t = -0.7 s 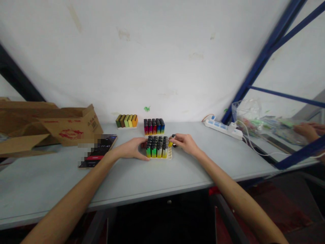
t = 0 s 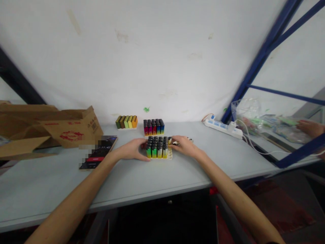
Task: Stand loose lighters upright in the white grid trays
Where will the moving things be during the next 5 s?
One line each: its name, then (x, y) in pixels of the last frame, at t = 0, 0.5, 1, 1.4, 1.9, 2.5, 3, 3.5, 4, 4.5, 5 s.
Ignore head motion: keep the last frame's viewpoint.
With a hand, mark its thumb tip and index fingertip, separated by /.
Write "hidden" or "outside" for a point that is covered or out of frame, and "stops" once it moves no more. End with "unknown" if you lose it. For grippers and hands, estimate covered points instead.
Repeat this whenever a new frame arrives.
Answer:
yellow lighter with black top: (184, 147) (184, 147) (186, 148) (187, 148) (183, 141) (184, 130) (183, 135) (174, 137) (170, 141) stops
right hand: (169, 147)/(169, 144) (184, 141)/(190, 139) (183, 151)/(189, 143) (184, 151)/(188, 142) (181, 140)/(179, 128) (177, 125)/(185, 135) (178, 132)/(184, 140) (173, 135)/(174, 135) (170, 139)/(170, 140) (166, 142)/(170, 143) (166, 142)/(167, 139)

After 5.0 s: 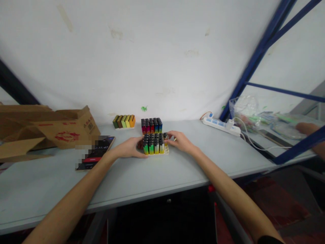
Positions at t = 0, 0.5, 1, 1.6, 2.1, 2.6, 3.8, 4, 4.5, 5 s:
yellow lighter with black top: (179, 142) (179, 142) (182, 141) (182, 132) (185, 130) (182, 135) (168, 141) stops
right hand: (164, 141)/(166, 139) (179, 133)/(179, 130) (178, 145)/(184, 142) (181, 132)/(179, 128) (181, 129)/(184, 134) (176, 134)/(186, 140) (168, 140)/(172, 143) (167, 142)/(169, 144) (174, 133)/(176, 136) (175, 143)/(180, 142)

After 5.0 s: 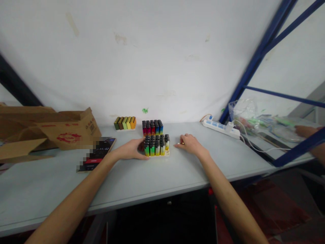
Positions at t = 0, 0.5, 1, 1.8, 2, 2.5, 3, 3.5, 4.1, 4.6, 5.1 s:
white grid tray of green and yellow lighters: (156, 147) (156, 147) (156, 147) (157, 147) (157, 147) (157, 147) (156, 147) (156, 142) (155, 137) (158, 138) (158, 139)
yellow lighter with black top: (181, 142) (182, 133) (180, 130) (182, 132) (176, 133) (170, 145) (167, 146) hidden hidden hidden hidden
left hand: (149, 158)/(149, 145) (149, 158)/(150, 144) (149, 158)/(150, 144) (149, 158)/(149, 145) (149, 158)/(150, 144) (149, 158)/(150, 144) (150, 158)/(150, 144) (149, 153)/(146, 144) (149, 148)/(147, 144) (153, 149)/(149, 147) (145, 151)/(142, 139)
right hand: (175, 145)/(181, 144) (176, 133)/(180, 137) (179, 129)/(177, 132) (175, 132)/(182, 137) (176, 132)/(174, 133) (171, 145)/(173, 146) (166, 147)/(170, 147) (165, 150)/(166, 135) (155, 147)/(158, 136) (159, 148)/(162, 139) (167, 150)/(169, 130)

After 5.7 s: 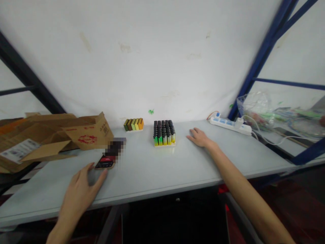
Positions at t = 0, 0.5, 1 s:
left hand: (104, 171)/(95, 164) (102, 170)/(96, 164) (109, 171)/(108, 158)

